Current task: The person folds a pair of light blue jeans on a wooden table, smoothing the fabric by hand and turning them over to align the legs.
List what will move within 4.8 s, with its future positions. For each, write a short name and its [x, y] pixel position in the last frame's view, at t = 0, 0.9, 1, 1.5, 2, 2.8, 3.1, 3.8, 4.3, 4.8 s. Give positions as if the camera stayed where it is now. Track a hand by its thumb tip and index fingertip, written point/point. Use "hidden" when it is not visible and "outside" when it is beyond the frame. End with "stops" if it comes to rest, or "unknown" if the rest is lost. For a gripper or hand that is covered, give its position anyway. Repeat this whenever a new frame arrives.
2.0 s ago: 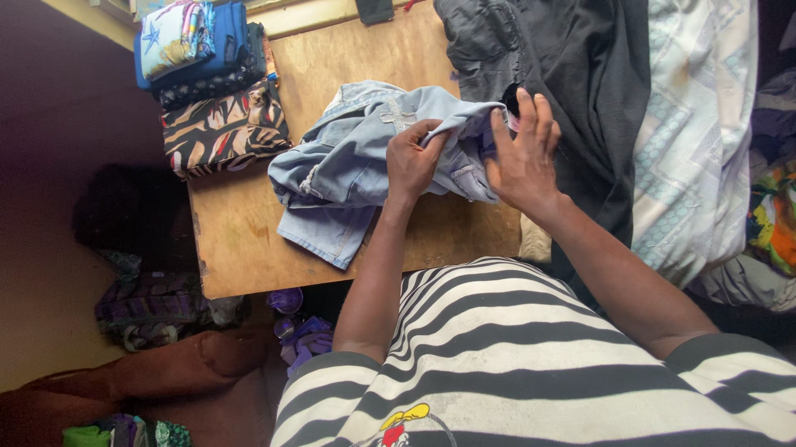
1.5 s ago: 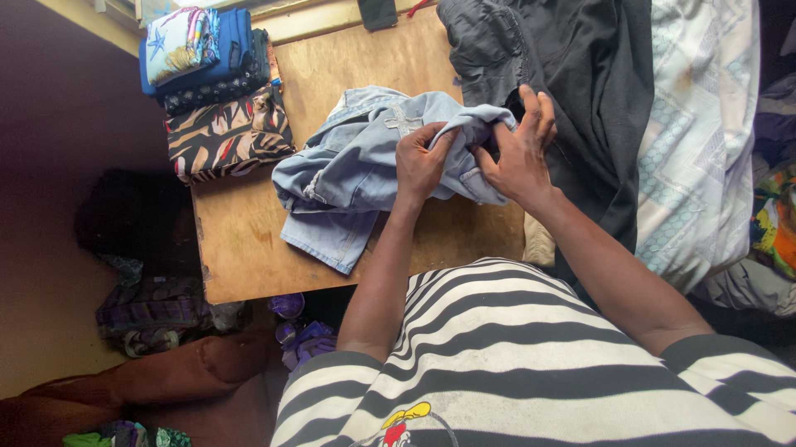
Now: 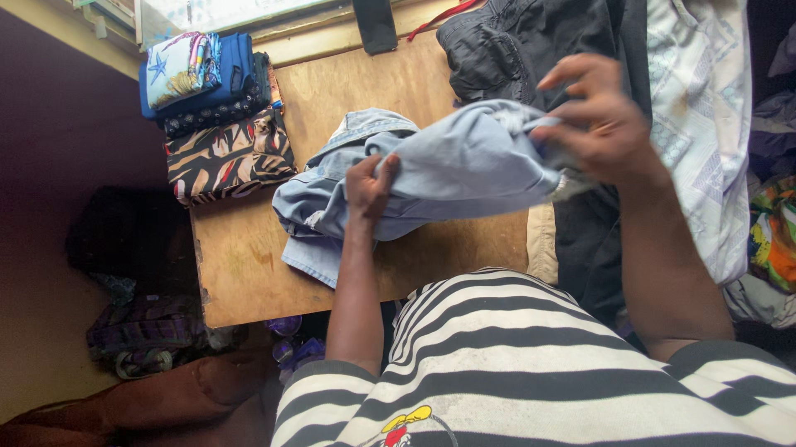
light blue jeans: [404, 180] [366, 194] [369, 192] [372, 189] [373, 190] [375, 189] [377, 191] [380, 187] [381, 184] [373, 186]
left hand: [393, 156]/[389, 172] [470, 145]/[464, 136] [467, 141]/[461, 139] [396, 117]/[396, 119] [449, 127]/[448, 123] [469, 170]/[446, 139] [448, 146]/[435, 171] [446, 137]/[443, 156] [404, 128]/[418, 153] [425, 130]/[439, 136]
right hand: [538, 140]/[547, 126] [499, 147]/[496, 138] [495, 154]/[495, 142] [518, 204]/[510, 197] [487, 170]/[486, 162] [560, 91]/[524, 111] [531, 118]/[527, 103] [545, 145]/[548, 139] [548, 131]/[551, 109] [497, 193]/[484, 168]

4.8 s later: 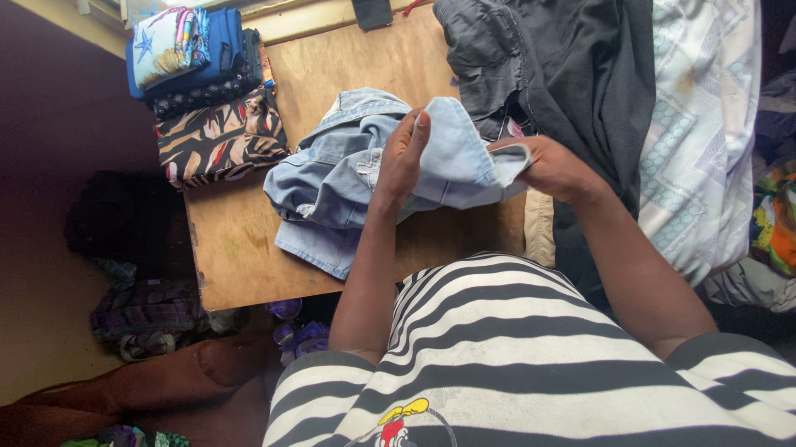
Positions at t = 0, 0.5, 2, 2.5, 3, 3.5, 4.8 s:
light blue jeans: [371, 174] [413, 164] [387, 168] [380, 178] [378, 172] [388, 169] [431, 144]
left hand: [424, 116]/[438, 122] [398, 162]/[384, 145] [395, 205]/[383, 189] [397, 232]/[395, 207] [363, 250]/[351, 240] [378, 185]/[369, 176] [418, 142]/[409, 146]
right hand: [498, 181]/[484, 155] [536, 118]/[543, 103] [453, 213]/[451, 197] [452, 205]/[459, 177] [433, 238]/[429, 233] [457, 142]/[466, 124] [488, 91]/[504, 82]

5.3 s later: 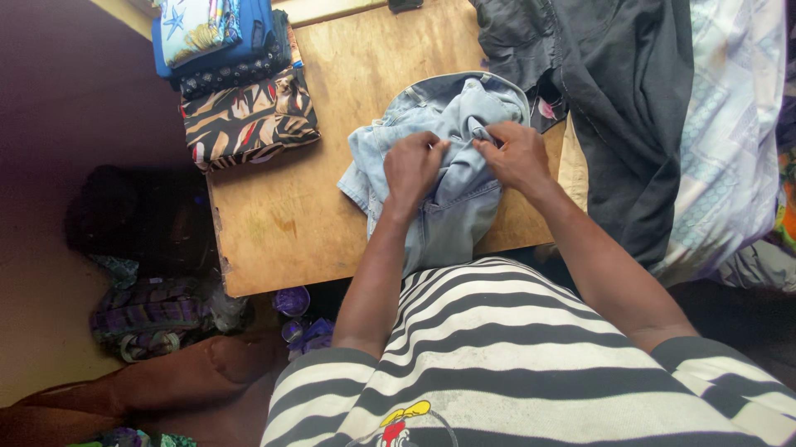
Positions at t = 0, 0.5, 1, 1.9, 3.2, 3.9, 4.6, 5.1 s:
light blue jeans: [445, 168] [419, 163] [423, 171] [429, 171] [421, 161] [444, 165] [449, 171] [436, 159]
left hand: [448, 141]/[436, 142] [335, 137]/[336, 151] [431, 163]/[404, 132] [406, 119]/[407, 123] [467, 191]/[463, 185] [385, 162]/[378, 162] [426, 117]/[417, 107] [469, 155]/[465, 134]
right hand: [478, 142]/[485, 134] [513, 157]/[517, 159] [456, 165]/[470, 152] [510, 74]/[516, 67] [488, 189]/[493, 178] [566, 54]/[554, 51] [494, 179]/[502, 147] [494, 138]/[496, 123]

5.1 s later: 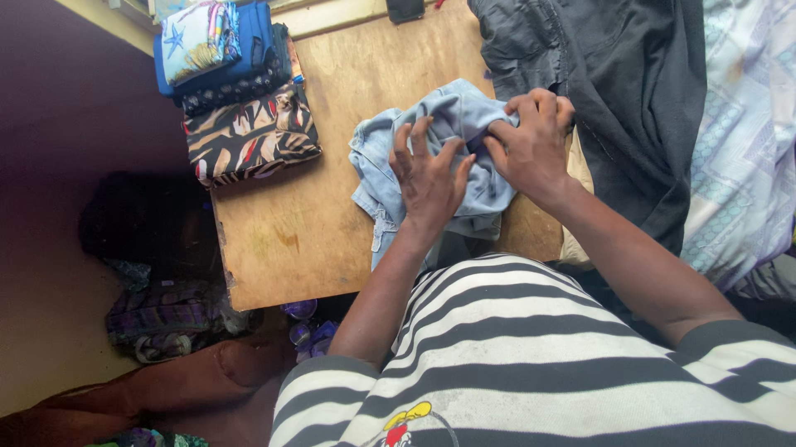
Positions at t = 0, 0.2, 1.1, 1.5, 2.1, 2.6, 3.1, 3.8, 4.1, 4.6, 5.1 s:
light blue jeans: [435, 168] [444, 168] [444, 173] [454, 177] [464, 156] [449, 175] [457, 174] [455, 170] [454, 166] [457, 177] [436, 162]
left hand: [467, 164]/[462, 143] [445, 178]/[453, 140] [475, 174]/[448, 166] [442, 155]/[433, 154] [410, 74]/[416, 89] [453, 128]/[449, 149] [370, 105]/[384, 115] [431, 106]/[439, 119] [434, 96]/[440, 109] [429, 140]/[403, 135] [315, 184]/[309, 200]
right hand: [492, 146]/[493, 131] [502, 136]/[493, 111] [471, 154]/[468, 145] [486, 123]/[486, 121] [546, 16]/[541, 12] [484, 156]/[488, 70] [525, 171]/[494, 129] [503, 139]/[511, 111] [498, 131]/[515, 113] [498, 123]/[493, 116] [642, 16]/[635, 28]

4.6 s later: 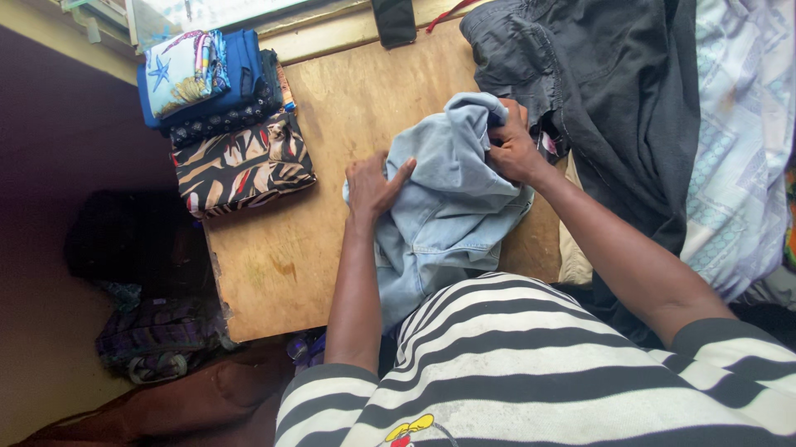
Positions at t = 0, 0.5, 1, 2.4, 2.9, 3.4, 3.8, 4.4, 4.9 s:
light blue jeans: [442, 199] [418, 186] [411, 194] [383, 184] [391, 182] [379, 188] [381, 190] stops
left hand: [413, 163]/[389, 157] [302, 206]/[297, 220] [409, 182]/[383, 152] [459, 173]/[443, 161] [453, 156]/[448, 148] [389, 154]/[396, 154] [429, 154]/[436, 164] [404, 138]/[405, 169] [464, 166]/[459, 159]
right hand: [481, 146]/[476, 139] [610, 50]/[604, 60] [539, 102]/[545, 118] [472, 149]/[489, 146] [474, 156]/[494, 154] [477, 181]/[484, 173] [478, 183]/[493, 173] [534, 143]/[521, 149] [502, 155]/[500, 147]

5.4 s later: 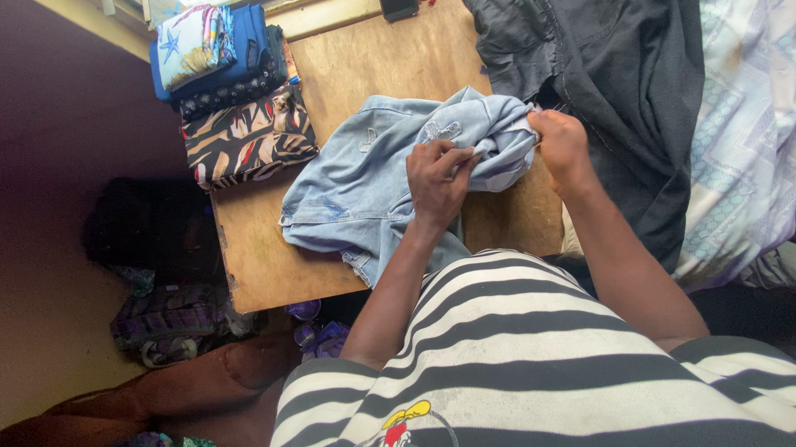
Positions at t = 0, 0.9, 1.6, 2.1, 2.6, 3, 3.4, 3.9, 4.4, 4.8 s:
left hand: [479, 159]/[472, 154] [437, 190]/[443, 176] [424, 192]/[432, 186] [468, 172]/[460, 155] [450, 162]/[420, 144] [474, 179]/[453, 171] [457, 179]/[456, 171] [442, 188]/[430, 175] [452, 197]/[439, 193] [429, 188]/[422, 179]
right hand: [531, 113]/[523, 125] [510, 134]/[502, 106] [472, 161]/[487, 150] [467, 152]/[474, 151] [488, 167]/[483, 166] [489, 161]/[489, 167] [494, 146]/[496, 138] [499, 144]/[501, 139] [473, 156]/[472, 150] [497, 162]/[498, 157]

